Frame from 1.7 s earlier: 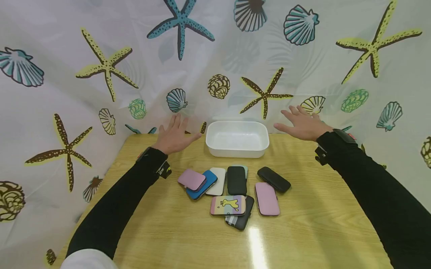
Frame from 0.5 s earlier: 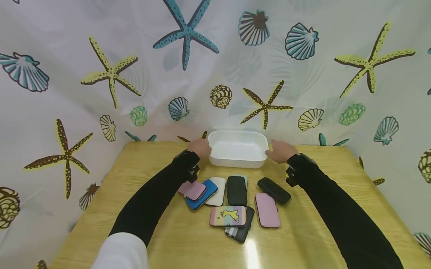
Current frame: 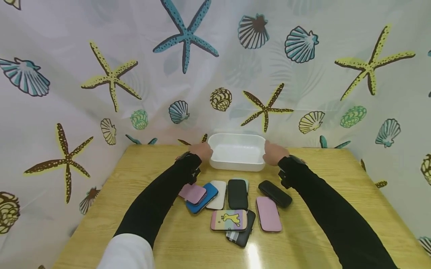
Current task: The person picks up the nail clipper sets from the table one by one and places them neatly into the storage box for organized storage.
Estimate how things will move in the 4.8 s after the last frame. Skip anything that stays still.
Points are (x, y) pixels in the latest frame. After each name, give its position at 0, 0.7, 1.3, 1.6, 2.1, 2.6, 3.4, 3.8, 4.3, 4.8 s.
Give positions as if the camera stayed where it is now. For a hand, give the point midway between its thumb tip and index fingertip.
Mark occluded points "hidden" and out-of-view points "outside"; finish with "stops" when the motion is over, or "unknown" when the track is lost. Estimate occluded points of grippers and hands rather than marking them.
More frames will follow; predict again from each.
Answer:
left hand: (211, 152) (210, 157) (210, 160) (209, 160) (209, 159) (209, 161) (208, 152) stops
right hand: (265, 147) (266, 150) (267, 153) (267, 154) (267, 154) (267, 155) (266, 154) (265, 153) (268, 173) (273, 192)

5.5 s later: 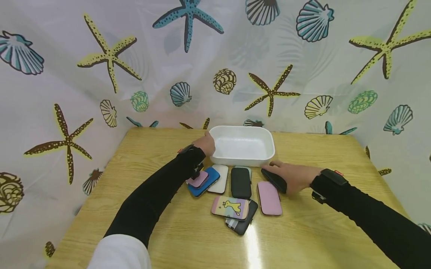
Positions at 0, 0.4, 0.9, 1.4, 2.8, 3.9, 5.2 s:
black nail clipper case: (274, 180) (275, 181) (275, 170) (259, 144) (256, 150) stops
pink nail clipper case: (269, 198) (269, 198) (269, 198) (269, 198) (269, 198) (269, 198) (265, 169)
right hand: (274, 178) (272, 179) (270, 168) (254, 142) (255, 149) (262, 184) (257, 170)

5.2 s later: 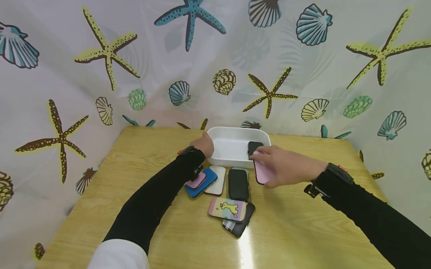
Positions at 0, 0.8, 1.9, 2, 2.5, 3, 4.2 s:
pink nail clipper case: (264, 170) (242, 143) (239, 152) (239, 152) (240, 152) stops
right hand: (256, 170) (237, 144) (234, 150) (234, 151) (235, 151) (237, 145) (247, 144)

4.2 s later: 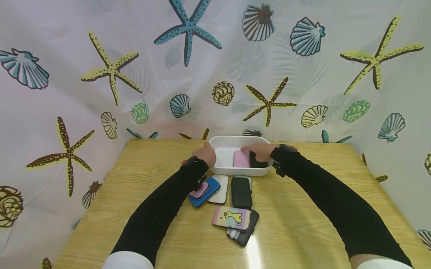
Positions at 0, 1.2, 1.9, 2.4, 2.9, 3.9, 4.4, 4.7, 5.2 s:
black nail clipper case: (241, 193) (241, 193) (240, 192) (240, 191) (240, 179) (226, 154) (223, 156) stops
right hand: (248, 151) (240, 177) (235, 192) (235, 193) (236, 180) (223, 153) (221, 155) (220, 157) (220, 161)

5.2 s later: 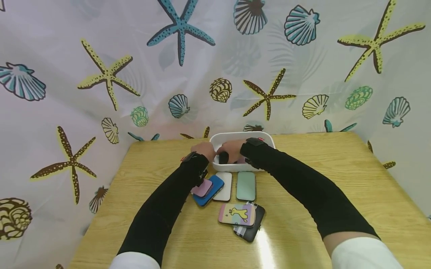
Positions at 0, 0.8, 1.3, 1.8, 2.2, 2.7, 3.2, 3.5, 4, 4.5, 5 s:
right hand: (222, 159) (228, 152) (228, 153) (231, 150) (246, 144) (249, 149) (249, 149) (250, 149) (250, 150) (249, 149) (252, 140)

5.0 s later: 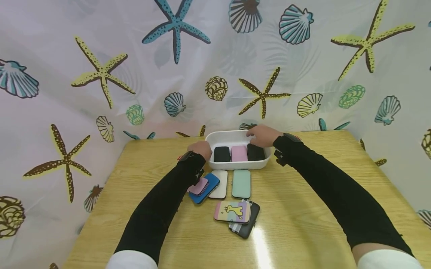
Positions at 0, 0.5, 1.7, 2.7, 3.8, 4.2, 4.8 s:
pink nail clipper case: (199, 185) (199, 185) (197, 185) (202, 168) (244, 148) (251, 151) (258, 153)
left hand: (209, 152) (209, 152) (203, 171) (208, 165) (248, 146) (252, 152) (261, 152)
right hand: (247, 138) (263, 140) stops

